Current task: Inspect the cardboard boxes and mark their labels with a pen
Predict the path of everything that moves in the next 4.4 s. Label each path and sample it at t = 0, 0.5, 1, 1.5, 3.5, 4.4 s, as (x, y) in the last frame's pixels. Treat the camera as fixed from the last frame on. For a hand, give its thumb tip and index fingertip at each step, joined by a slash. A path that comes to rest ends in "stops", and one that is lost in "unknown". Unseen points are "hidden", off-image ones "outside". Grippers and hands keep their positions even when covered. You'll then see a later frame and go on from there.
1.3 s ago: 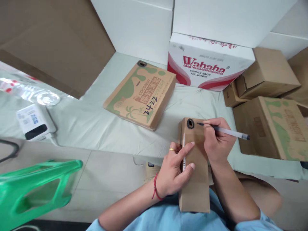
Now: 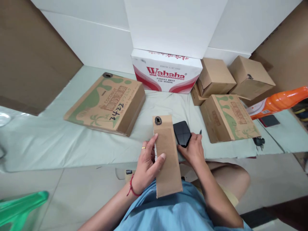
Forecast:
plain taped cardboard box: (167, 156) (168, 160) (169, 164) (153, 157) (243, 112) (243, 112)
green-printed cardboard box marked 2422: (106, 104) (106, 104) (106, 104) (106, 104) (106, 104) (143, 135)
black pen with clear barrel: (200, 134) (198, 135) (194, 136) (200, 136) (198, 141) (198, 141)
black smartphone: (182, 133) (169, 133) (161, 132) (181, 134) (177, 136) (177, 136)
left hand: (162, 153)/(157, 135) (163, 153)/(150, 133) (163, 155)/(150, 133) (142, 155)/(145, 144) (35, 128)/(66, 126) (91, 171)/(119, 165)
right hand: (180, 144)/(189, 135) (165, 146)/(180, 131) (158, 146)/(175, 128) (177, 142)/(187, 134) (179, 141)/(175, 137) (172, 139)/(166, 134)

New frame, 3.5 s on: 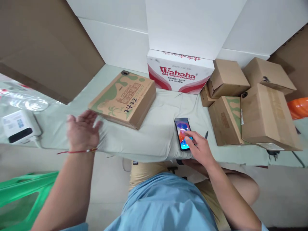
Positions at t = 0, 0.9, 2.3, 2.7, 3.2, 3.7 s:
green-printed cardboard box marked 2422: (124, 99) (152, 127) (142, 131) (144, 144) (160, 140) (173, 137)
left hand: (67, 113)/(88, 115) (107, 152)/(129, 151) (112, 144)/(126, 139) (111, 160)/(124, 151) unknown
right hand: (186, 138)/(182, 134) (178, 134)/(173, 130) (175, 167)/(170, 147) (177, 155)/(178, 135) unknown

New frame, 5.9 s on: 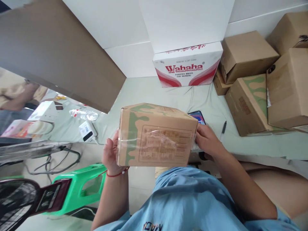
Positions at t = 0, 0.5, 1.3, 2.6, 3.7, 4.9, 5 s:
green-printed cardboard box marked 2422: (157, 135) (161, 132) (154, 113) (167, 126) (168, 134) stops
black pen with clear barrel: (223, 131) (223, 131) (223, 131) (233, 140) (198, 101) stops
left hand: (105, 138)/(126, 126) (150, 154)/(148, 136) (135, 115)/(134, 106) (177, 142)/(175, 117) (181, 155)/(186, 136) stops

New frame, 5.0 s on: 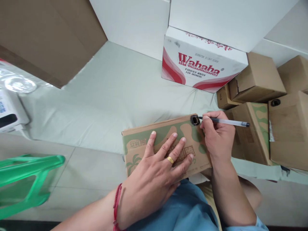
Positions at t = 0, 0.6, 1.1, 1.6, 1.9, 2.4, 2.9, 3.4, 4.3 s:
green-printed cardboard box marked 2422: (167, 149) (167, 150) (167, 150) (170, 151) (174, 150) (177, 149) (177, 148) (172, 151) (171, 146)
black pen with clear barrel: (224, 121) (227, 125) (222, 124) (249, 137) (210, 158) (201, 149) stops
black smartphone: (216, 121) (216, 121) (216, 121) (216, 121) (216, 121) (216, 128) (213, 133) (210, 139) (216, 142)
left hand: (183, 181)/(193, 157) (183, 180)/(193, 157) (183, 181)/(193, 158) (182, 181)/(192, 157) (180, 177)/(193, 158) (169, 168)/(191, 155) (165, 169)/(191, 155) (165, 169)/(188, 155) (159, 169)/(173, 136)
right hand: (204, 116)/(203, 119) (206, 123)/(206, 126) (201, 123)/(199, 127) (233, 127)/(234, 119) (206, 156)/(201, 147) (208, 135)/(222, 130) (206, 140)/(218, 134) (197, 153)/(222, 135) (209, 148)/(222, 142)

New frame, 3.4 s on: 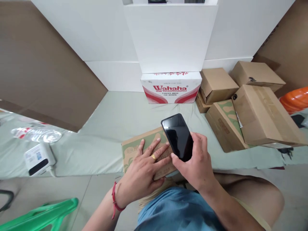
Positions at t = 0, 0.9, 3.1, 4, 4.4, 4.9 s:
plain taped cardboard box: (266, 117) (266, 117) (190, 127) (169, 136) (166, 140) (168, 141)
green-printed cardboard box marked 2422: (153, 154) (155, 151) (99, 105) stops
black smartphone: (178, 137) (207, 143) (207, 146) stops
left hand: (158, 175)/(174, 157) (154, 177)/(159, 144) (183, 151)/(177, 135) (165, 161)/(162, 150) (157, 156)/(151, 147) (152, 157)/(158, 156)
right hand: (175, 151)/(187, 132) (202, 150)/(212, 141) (203, 159)/(206, 145) (179, 155)/(175, 155) (180, 158)/(175, 156) (188, 166)/(183, 153)

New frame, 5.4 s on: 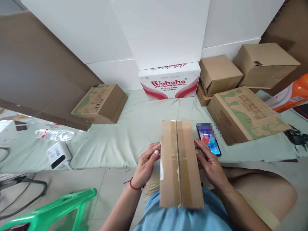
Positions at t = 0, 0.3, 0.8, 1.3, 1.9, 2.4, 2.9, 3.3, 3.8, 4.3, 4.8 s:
plain taped cardboard box: (180, 164) (185, 155) (186, 149) (198, 153) (170, 141) (176, 166) (171, 153) (172, 156) (167, 156) (173, 157) (174, 160)
black pen with clear barrel: (191, 146) (191, 146) (191, 146) (191, 146) (191, 146) (191, 146) (191, 146) (191, 146) (191, 146) (202, 146) (180, 124)
left hand: (158, 150)/(163, 146) (163, 150)/(169, 140) (160, 145)/(171, 143) (157, 156)/(172, 151) (164, 159)/(161, 147) (152, 154)/(155, 145) (160, 152)/(165, 146) (159, 153)/(158, 142) (163, 152)/(152, 137) (171, 158)/(170, 143) (174, 159)/(180, 152)
right hand: (195, 151)/(191, 140) (200, 142)/(195, 131) (201, 137)/(190, 133) (207, 139)/(213, 132) (191, 155)/(186, 145) (190, 156)/(184, 146) (187, 155)/(189, 139) (189, 151)/(186, 143) (196, 151)/(197, 145) (202, 144)/(198, 140) (173, 119)/(173, 118)

